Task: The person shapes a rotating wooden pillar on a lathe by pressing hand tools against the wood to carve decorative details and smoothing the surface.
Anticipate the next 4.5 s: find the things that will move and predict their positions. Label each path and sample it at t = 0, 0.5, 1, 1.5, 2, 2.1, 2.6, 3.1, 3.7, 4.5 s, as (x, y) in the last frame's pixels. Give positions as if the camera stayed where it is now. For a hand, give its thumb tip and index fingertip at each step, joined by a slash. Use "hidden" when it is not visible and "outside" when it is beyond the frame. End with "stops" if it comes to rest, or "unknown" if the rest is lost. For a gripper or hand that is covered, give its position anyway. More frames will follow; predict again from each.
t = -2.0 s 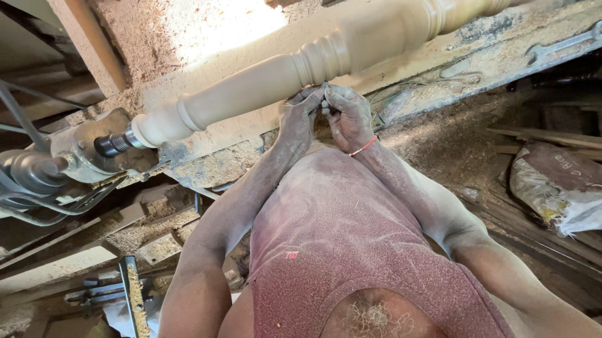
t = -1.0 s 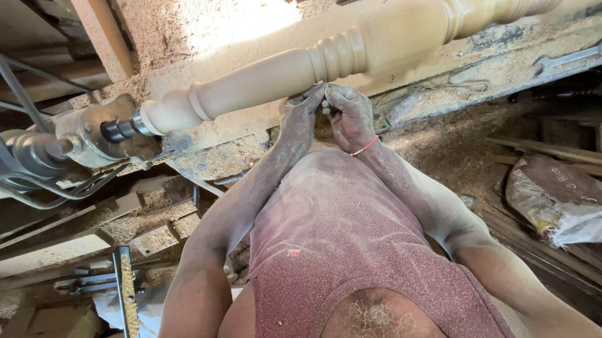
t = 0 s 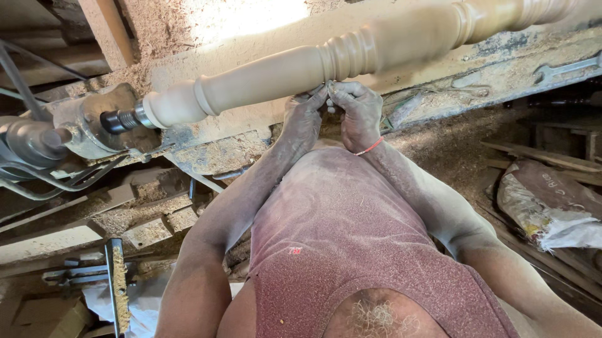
small folded sandpaper piece: (328, 84) (322, 82) (320, 78) (313, 68) (311, 70) (311, 71) (312, 69) (307, 73) (300, 79) (292, 84)
left hand: (325, 90)/(323, 82) (318, 84)/(324, 76) (313, 82)/(317, 78) (307, 75)/(311, 70) (305, 76)/(309, 71) (306, 76)/(309, 71) (307, 72)/(309, 69) (300, 78)/(306, 74) (293, 82)/(300, 78) (285, 89)/(291, 86)
right hand: (335, 91)/(334, 90) (328, 86)/(327, 84) (324, 81)/(322, 79) (319, 73)/(315, 72) (316, 74)/(312, 74) (316, 75)/(313, 74) (319, 74)/(316, 73) (312, 77)/(310, 79) (307, 81)/(304, 82) (296, 87)/(297, 88)

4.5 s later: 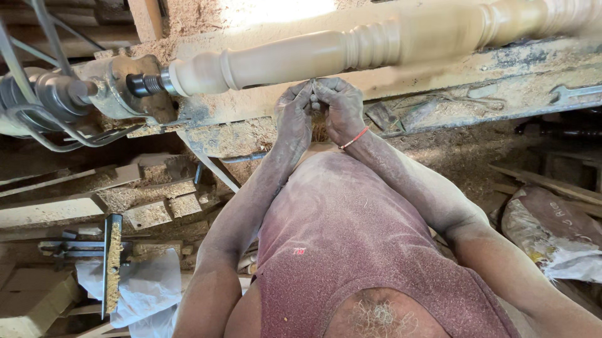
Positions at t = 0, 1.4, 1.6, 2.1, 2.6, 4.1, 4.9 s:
small folded sandpaper piece: (313, 82) (313, 84) (312, 86) (292, 88) (287, 88) (285, 86) (289, 88)
left hand: (306, 86)/(312, 84) (308, 91)/(310, 88) (306, 90)/(308, 87) (286, 92)/(288, 87) (280, 93)/(283, 89) (279, 91)/(280, 85) (285, 91)/(286, 89)
right hand: (318, 85)/(318, 86) (322, 89)/(320, 85) (320, 91)/(317, 85) (298, 91)/(296, 88) (291, 89)/(288, 88) (289, 93)/(288, 93) (294, 94)/(294, 93)

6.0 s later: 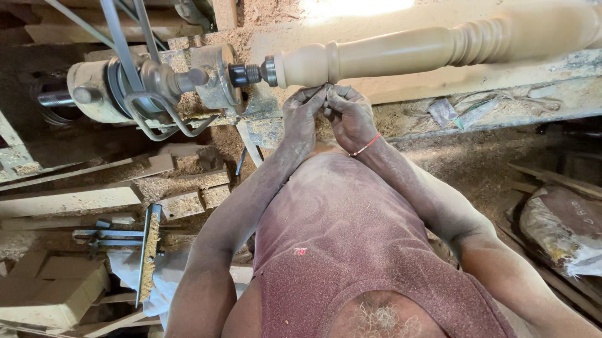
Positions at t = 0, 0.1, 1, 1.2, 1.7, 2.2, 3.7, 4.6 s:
small folded sandpaper piece: (328, 85) (326, 86) (319, 88) (320, 89) (320, 89) (326, 88) (309, 86) (314, 85)
left hand: (323, 93)/(325, 89) (321, 93)/(322, 90) (315, 93)/(315, 93) (315, 94)/(315, 92) (316, 93)/(315, 91) (322, 90)/(322, 89) (304, 91)/(304, 92) (311, 89)/(310, 89)
right hand: (331, 96)/(331, 93) (330, 96)/(329, 93) (326, 93)/(323, 89) (327, 92)/(326, 86) (327, 92)/(325, 85) (333, 92)/(330, 87) (315, 92)/(311, 85) (321, 88)/(313, 86)

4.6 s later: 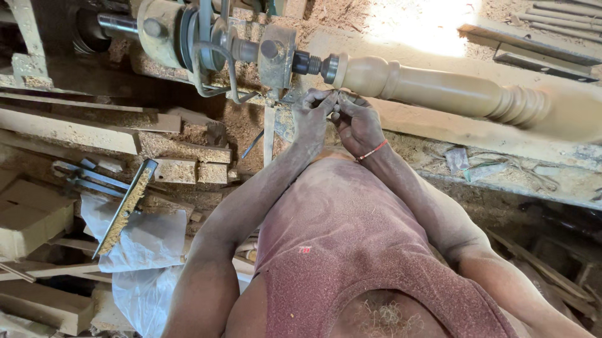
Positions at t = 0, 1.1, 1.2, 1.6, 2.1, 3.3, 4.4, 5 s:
small folded sandpaper piece: (338, 92) (377, 152) (392, 160) (497, 198) hidden hidden hidden hidden
thin brown cord: (510, 162) (510, 162) (510, 162) (510, 162) (510, 162) (510, 162) (563, 119) (474, 138)
left hand: (334, 95)/(333, 95) (372, 159)/(375, 153) (384, 162)/(387, 159) (438, 174)/(438, 172) (497, 186)/(494, 184) (489, 181)/(486, 178) (520, 190)/(520, 181) (537, 146)/(557, 133)
right hand: (343, 97)/(337, 92) (383, 153)/(381, 155) (399, 162)/(398, 163) (502, 200)/(501, 198) outside (597, 166)/outside outside (562, 199)/(553, 195)

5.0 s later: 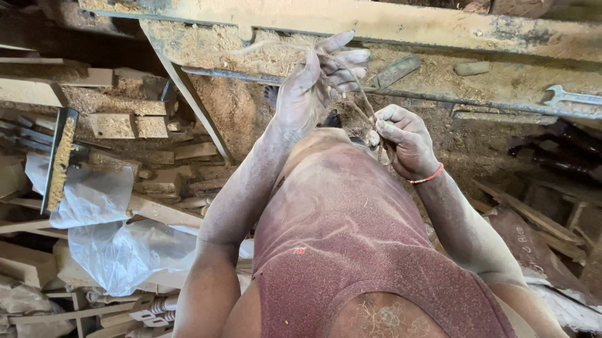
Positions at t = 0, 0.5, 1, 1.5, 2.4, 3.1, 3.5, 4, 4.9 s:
thin brown cord: (340, 68) (320, 75) (286, 115) (318, 114) (364, 126) (361, 102) (342, 59) (305, 49) (314, 76)
left hand: (308, 51)/(346, 36) (283, 58)/(319, 57) (220, 65)/(249, 74) (318, 116)/(325, 113) (402, 136)/(401, 131) (408, 86)/(406, 97) (355, 36)/(380, 45) (290, 7)/outside outside/(288, 21)
right hand: (382, 123)/(377, 120) (371, 125)/(363, 122) (341, 130)/(335, 127) (353, 151)/(345, 121) (392, 154)/(407, 124) (401, 126)/(406, 129) (391, 95)/(382, 84) (368, 83)/(371, 67) (344, 83)/(336, 51)

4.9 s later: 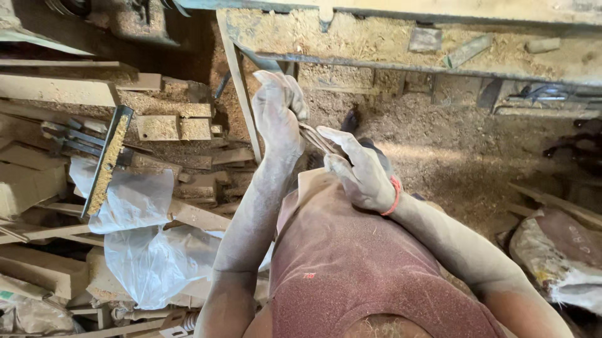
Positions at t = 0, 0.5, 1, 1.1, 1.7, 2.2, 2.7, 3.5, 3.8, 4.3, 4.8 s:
thin brown cord: (315, 138) (293, 90) outside hidden hidden hidden hidden hidden hidden hidden hidden
left hand: (261, 76)/(284, 108) (292, 1)/(292, 34) outside outside outside outside outside outside outside outside outside
right hand: (334, 157)/(327, 130) (309, 104)/(295, 81) (256, 19)/outside (253, 5)/outside (250, 4)/outside (250, 8)/outside (249, 6)/outside outside outside outside (243, 1)/outside

